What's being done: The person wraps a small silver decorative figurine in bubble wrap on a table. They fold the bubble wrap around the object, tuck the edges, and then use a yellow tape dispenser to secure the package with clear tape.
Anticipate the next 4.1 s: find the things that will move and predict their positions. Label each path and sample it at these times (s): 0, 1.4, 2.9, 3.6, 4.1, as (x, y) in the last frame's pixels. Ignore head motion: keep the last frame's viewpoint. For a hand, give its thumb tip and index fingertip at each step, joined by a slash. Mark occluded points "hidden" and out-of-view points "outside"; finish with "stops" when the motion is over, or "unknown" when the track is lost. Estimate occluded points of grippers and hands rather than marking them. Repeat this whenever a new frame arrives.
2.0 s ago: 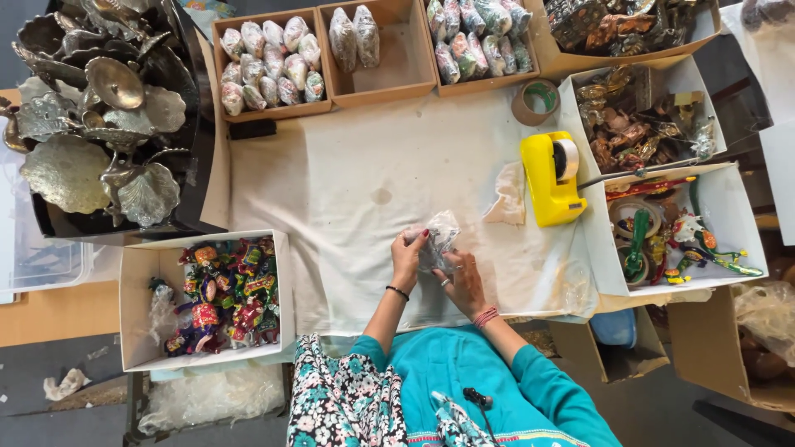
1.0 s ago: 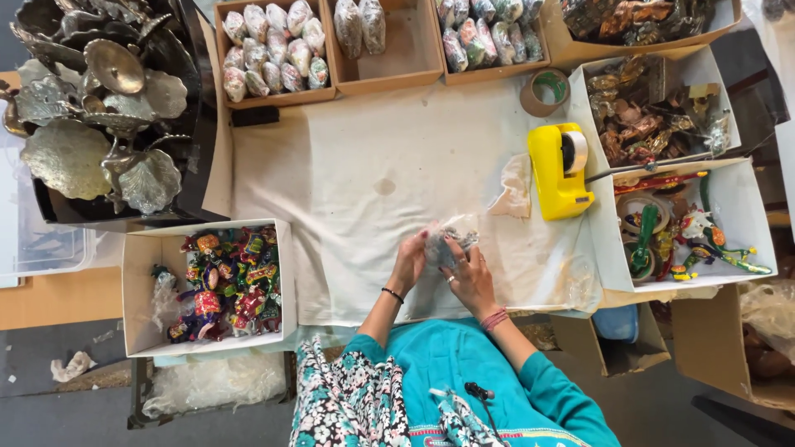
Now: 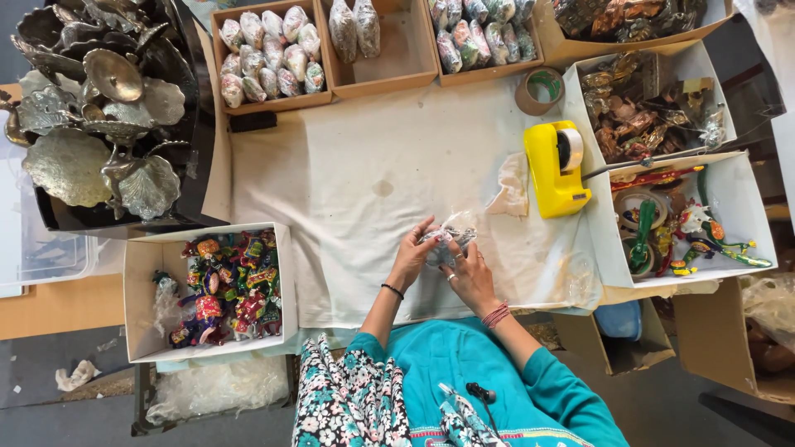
silver figurine in bubble wrap: (447, 245) (442, 240) (442, 245) (438, 253) (436, 256)
left hand: (436, 238)/(434, 218) (421, 233)/(430, 219) (438, 243)/(439, 231) stops
right hand: (443, 269)/(447, 238) (441, 270)/(440, 237) (455, 262)/(478, 233) (441, 231)/(440, 226) (448, 241)/(444, 233)

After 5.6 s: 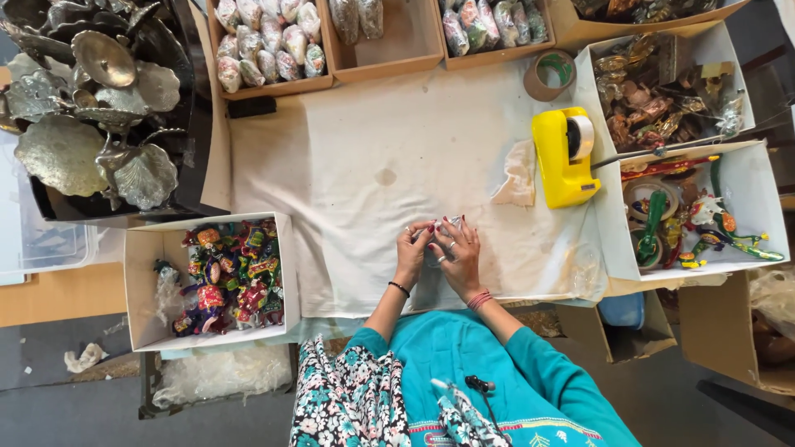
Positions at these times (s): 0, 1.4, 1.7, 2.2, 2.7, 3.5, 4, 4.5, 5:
right hand: (433, 246)/(434, 233) (442, 257)/(436, 239) (484, 233)/(483, 223) (484, 239)/(483, 235) (447, 255)/(460, 234) (496, 230)/(485, 230) (496, 230)/(486, 232) (587, 167)/(599, 167) (596, 181)/(592, 186)

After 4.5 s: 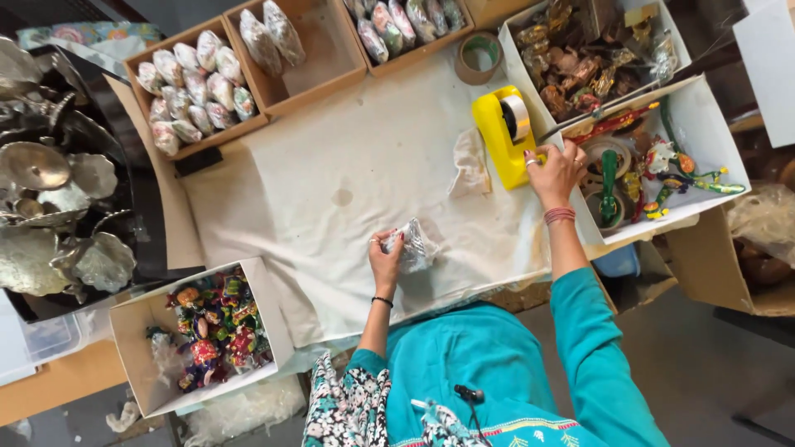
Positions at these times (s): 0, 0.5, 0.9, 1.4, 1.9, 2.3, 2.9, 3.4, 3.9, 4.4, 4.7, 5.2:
left hand: (400, 237)/(393, 236) (399, 239)/(392, 237) (399, 239)/(392, 238) (400, 240)/(394, 238) (398, 239)/(391, 238) (400, 241)/(391, 239) (400, 241)/(388, 234) (401, 241)/(393, 232) (401, 246)/(394, 232) (403, 254)/(393, 234) (398, 242)/(395, 235) (390, 234)/(392, 231)
right hand: (530, 152)/(541, 149) (541, 164)/(540, 169) (539, 173)/(537, 174) (536, 182)/(537, 184) (406, 230)/(401, 231) (393, 234)/(391, 232) (395, 233)/(401, 224) (401, 234)/(403, 224) (400, 239)/(405, 226) (400, 246)/(404, 228) stops

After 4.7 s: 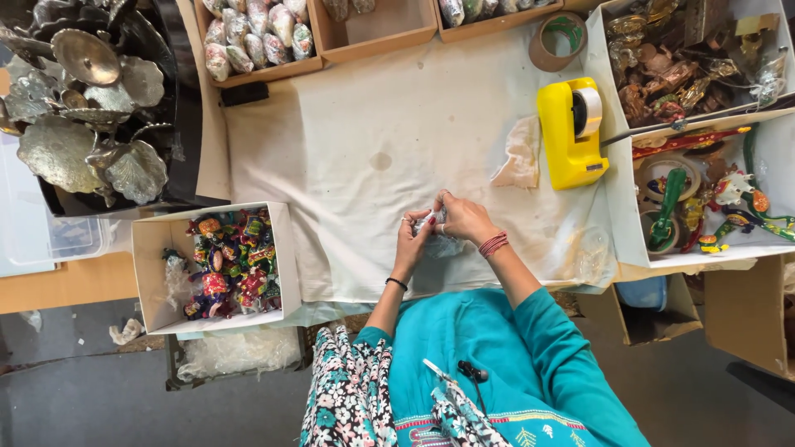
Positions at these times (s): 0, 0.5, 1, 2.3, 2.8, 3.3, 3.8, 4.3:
silver figurine in bubble wrap: (437, 233) (438, 231) (442, 228) (430, 224) (423, 224) (421, 220) (405, 230) (417, 228)
left hand: (431, 221)/(429, 214) (425, 212)/(426, 209) (417, 211)/(427, 207) (443, 243)/(438, 229) (465, 291)/(438, 258) (380, 235)/(412, 226) (371, 220)/(393, 208) (377, 213)/(405, 204)
right hand: (434, 229)/(440, 206) (433, 230)/(444, 204) (436, 230)/(457, 200) (448, 219)/(437, 221) (443, 229)/(433, 213) (442, 237)/(438, 210) (419, 253)/(427, 208) (414, 248)/(429, 216)

